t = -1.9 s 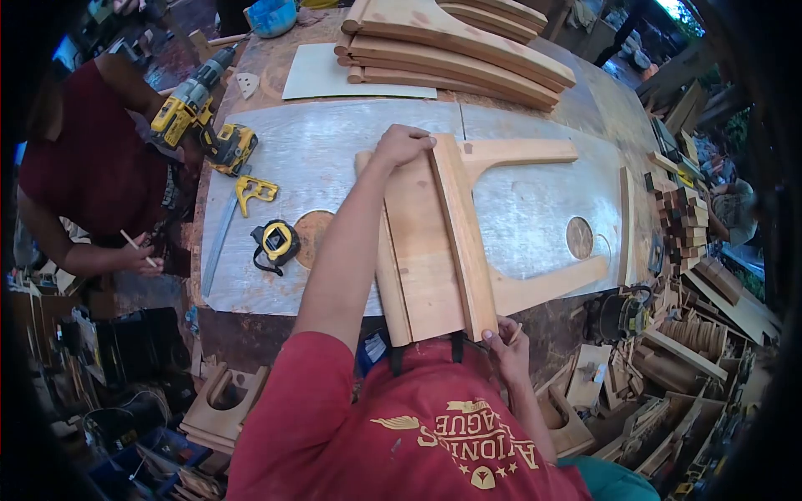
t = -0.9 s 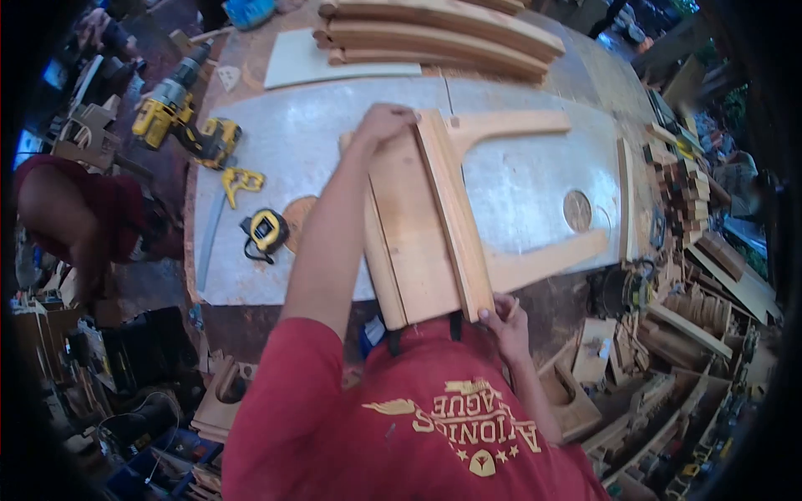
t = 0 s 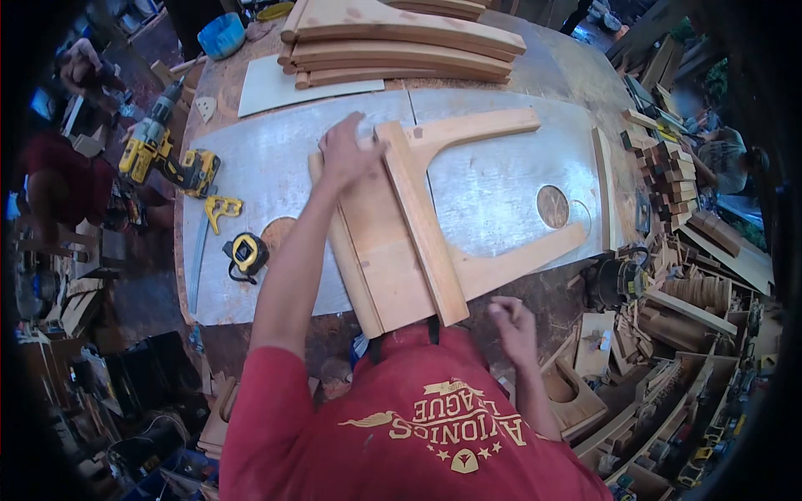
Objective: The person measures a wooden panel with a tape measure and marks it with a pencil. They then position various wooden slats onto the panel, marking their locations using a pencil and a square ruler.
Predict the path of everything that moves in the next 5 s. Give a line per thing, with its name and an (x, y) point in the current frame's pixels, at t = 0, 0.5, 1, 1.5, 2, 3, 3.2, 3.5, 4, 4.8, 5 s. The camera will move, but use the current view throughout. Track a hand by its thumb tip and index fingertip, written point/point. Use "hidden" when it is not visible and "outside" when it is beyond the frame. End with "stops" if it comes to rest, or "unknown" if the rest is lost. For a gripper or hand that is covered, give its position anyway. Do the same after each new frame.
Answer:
U-shaped wooden panel: (392, 225) (392, 225) (392, 225) (392, 225) (392, 225) (392, 225) (392, 225) (397, 227) (405, 225) (417, 211) (431, 204)
curved wooden slat: (422, 220) (416, 224) (417, 221) (417, 224) (416, 225) (417, 228) (424, 226) (418, 215) (549, 193) (558, 190) (558, 190)
wooden pencil: (504, 308) (501, 178) (455, 168) (454, 172) (502, 258) (527, 330) (489, 309) (470, 299) (497, 287) (536, 269) (544, 259)
yellow combination square: (212, 219) (212, 219) (212, 219) (212, 219) (212, 219) (212, 219) (212, 219) (212, 219) (212, 219) (206, 215) (202, 203)
left hand: (385, 147)/(360, 117) (425, 230)/(407, 167) (424, 229)/(406, 166) (424, 231)/(407, 167) (426, 228)/(409, 167) (427, 228)/(410, 187) (428, 229)/(408, 182) (404, 233)/(382, 192) (237, 279)/(221, 270) (191, 254)/(181, 248) (169, 263)/(158, 246)
right hand: (495, 306)/(493, 303) (497, 178)/(489, 173) (447, 164)/(439, 162) (450, 169)/(443, 163) (493, 253)/(485, 246) (513, 325)/(514, 323) (464, 306)/(478, 293) (436, 303)/(461, 283) (547, 259)/(569, 247) (523, 272)/(535, 251) (529, 262)/(539, 237)

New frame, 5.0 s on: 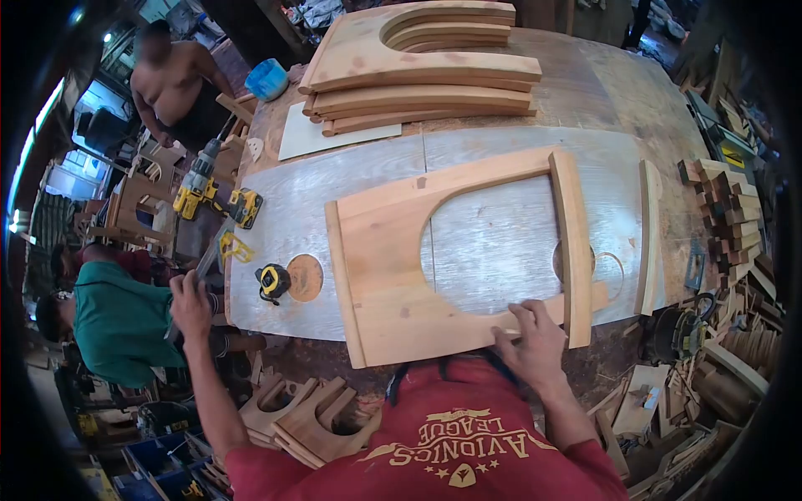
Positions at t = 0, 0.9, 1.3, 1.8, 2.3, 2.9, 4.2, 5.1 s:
U-shaped wooden panel: (403, 263) (380, 241) (399, 261) (449, 298) stops
wooden pencil: (516, 332) (403, 264) (482, 369) (557, 346) (571, 391) (455, 273) (445, 261) hidden
yellow combination square: (222, 248) (374, 233) (342, 183) (359, 249) (389, 213) (394, 211) (393, 210) (354, 205)
left hand: (201, 284)/(194, 272) (376, 272)/(375, 273) (342, 191)/(346, 202) (362, 257)/(366, 270) (393, 217)/(393, 230) (395, 220)/(394, 234) (403, 226)/(387, 235) (356, 216)/(344, 217)
right hand: (498, 333)/(514, 307) (385, 263)/(393, 261) (468, 357)/(482, 357) (544, 337)/(548, 340) (616, 386)/(583, 369) (441, 259)/(450, 259) (436, 252)/(440, 253) (447, 425)/(434, 385)

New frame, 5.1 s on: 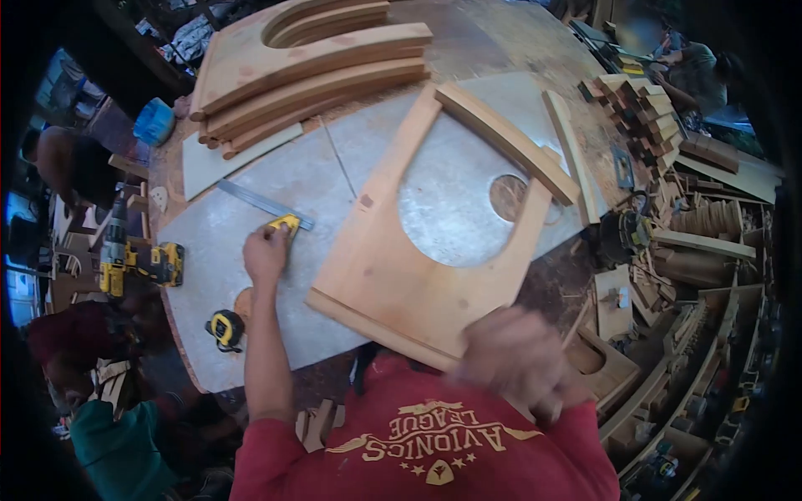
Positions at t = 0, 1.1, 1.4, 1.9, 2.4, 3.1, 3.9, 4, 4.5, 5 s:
U-shaped wooden panel: (411, 276) (442, 291) (444, 282) (470, 243) (502, 250) (481, 247) stops
curved wooden slat: (511, 140) (515, 147) (557, 179) (575, 230) (433, 304) (397, 273) (408, 235) (408, 232) (409, 238) (421, 237)
wooden pencil: hidden (556, 172) (590, 217) (601, 273) (504, 336) (551, 321) (527, 293) (521, 280) (426, 188) (443, 187)
left hand: (284, 227)/(272, 233) (442, 354)/(445, 344) (483, 333)/(490, 322) (526, 305)/(530, 310) (469, 316)/(448, 299) (412, 292)/(399, 270) (426, 244)/(405, 237) (424, 243)/(402, 234) (435, 332)/(412, 310) (424, 340)/(410, 323)
right hand: (501, 380)/(459, 352) (550, 190)/(557, 174) (575, 225)/(576, 209) (578, 287)/(574, 279) (484, 360)/(479, 329) (522, 321)/(524, 308) (511, 297)/(511, 286) (499, 286)/(500, 276) (402, 214)/(434, 196) (415, 208)/(423, 202)

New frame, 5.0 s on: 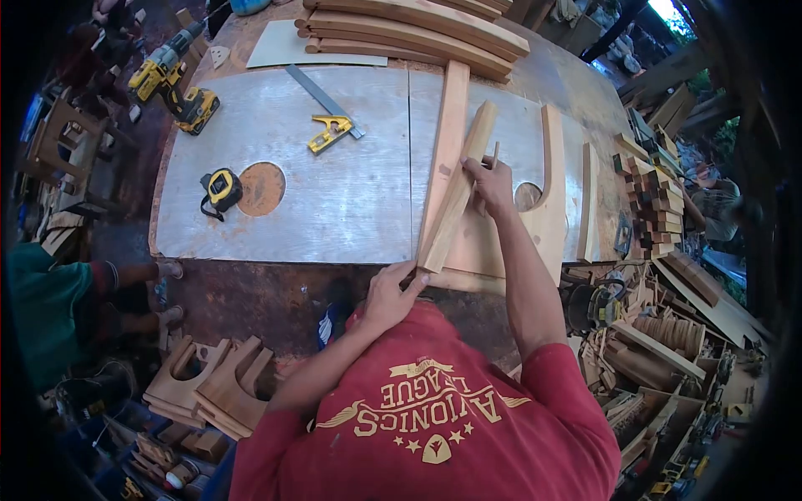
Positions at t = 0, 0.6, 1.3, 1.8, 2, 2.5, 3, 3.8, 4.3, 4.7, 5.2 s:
wooden pencil: (495, 157) (496, 158) (497, 158) (496, 158) (495, 157) (495, 156) (493, 156) (493, 156) (492, 156) (491, 156) (524, 186)
left hand: (424, 278)/(415, 259) (417, 268)/(415, 262) (417, 267)/(413, 260) (417, 266)/(415, 260) (417, 266)/(415, 260) (417, 267)/(415, 261) (416, 266)/(415, 263) (420, 279)/(412, 260) (420, 277)/(413, 260) (448, 211)/(416, 190) (450, 210)/(418, 191)
right hand: (467, 160)/(470, 163) (463, 157)/(474, 158) (464, 156)/(474, 161) (465, 158)/(474, 159) (464, 157)/(475, 158) (462, 157)/(476, 152) (462, 156)/(475, 152) (462, 156)/(476, 155) (463, 157)/(474, 156) (463, 158)/(471, 159) (538, 167)/(516, 171)

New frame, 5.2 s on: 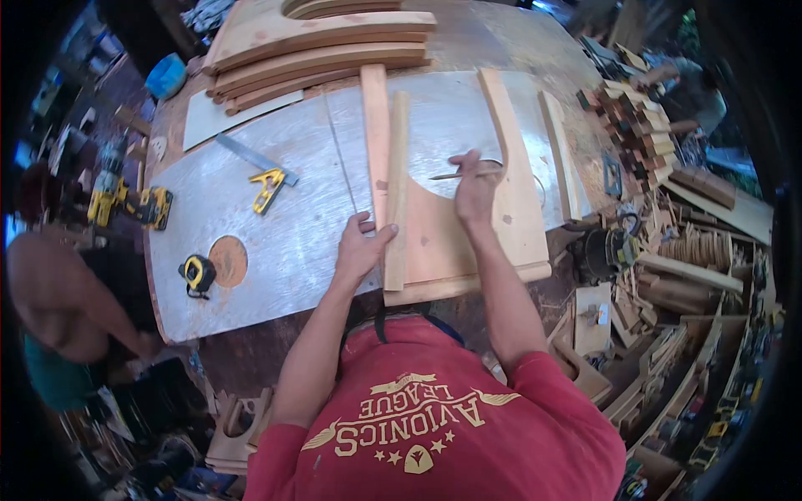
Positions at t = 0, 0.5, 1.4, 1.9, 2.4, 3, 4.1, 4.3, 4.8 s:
wooden pencil: (461, 175) (431, 202) (438, 246) (467, 160) (439, 157) (360, 235) hidden hidden (490, 122)
left hand: (394, 227)/(364, 216) (392, 228)/(365, 216) (391, 228)/(364, 215) (392, 229)/(355, 216) (410, 237)/(401, 227) (432, 239)/(415, 236) (424, 239)/(410, 239) (432, 249)/(425, 251) (411, 244)/(394, 225)
right hand: (466, 152)/(450, 161) (424, 193)/(425, 187) (425, 257)/(423, 262) (457, 157)/(458, 165) (434, 163)/(431, 165) (364, 245)/(360, 253) (358, 145)/(364, 141) (363, 210)/(368, 204) (454, 93)/(450, 108)

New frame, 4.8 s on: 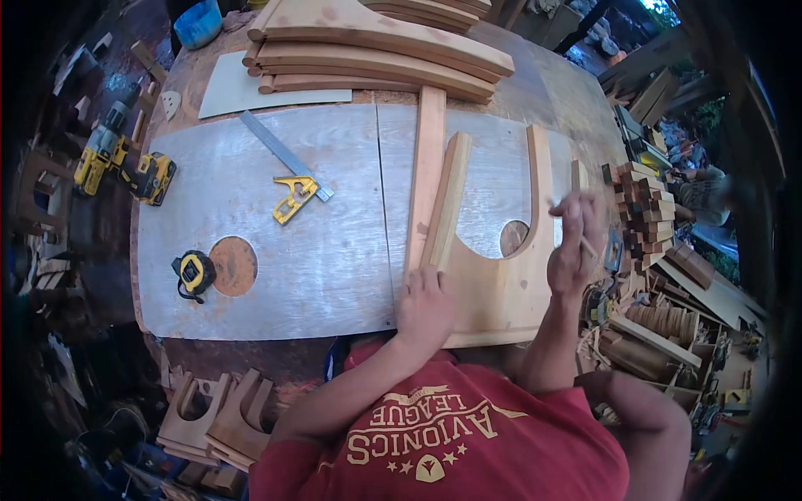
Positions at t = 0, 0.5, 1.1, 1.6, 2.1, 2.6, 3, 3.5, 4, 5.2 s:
U-shaped wooden panel: (476, 276) (476, 276) (483, 278) (461, 288) (468, 283) stops
curved wooden slat: (441, 230) (446, 234) (601, 262) (636, 264) (581, 278) (477, 297) (498, 323) (483, 307) (493, 296) (494, 317)
wooden pencil: (581, 240) (534, 267) hidden hidden hidden (594, 285) (573, 268) (561, 263) (564, 266) (563, 273)
left hand: (447, 302)/(435, 280) (445, 301)/(432, 270) (475, 341)/(489, 316) (440, 357)/(462, 326) (521, 308)/(529, 277) (524, 303)/(528, 288) (524, 301)/(531, 288) (517, 298)/(520, 286) (520, 299)/(522, 285) (523, 297)/(528, 292)
right hand: (563, 202)/(546, 206) (521, 265)/(523, 265) (584, 291)/(586, 268) (592, 299)/(602, 273) (577, 317)/(591, 289) (587, 285)/(583, 269) (572, 263)/(561, 255) (561, 261)/(549, 255) stops

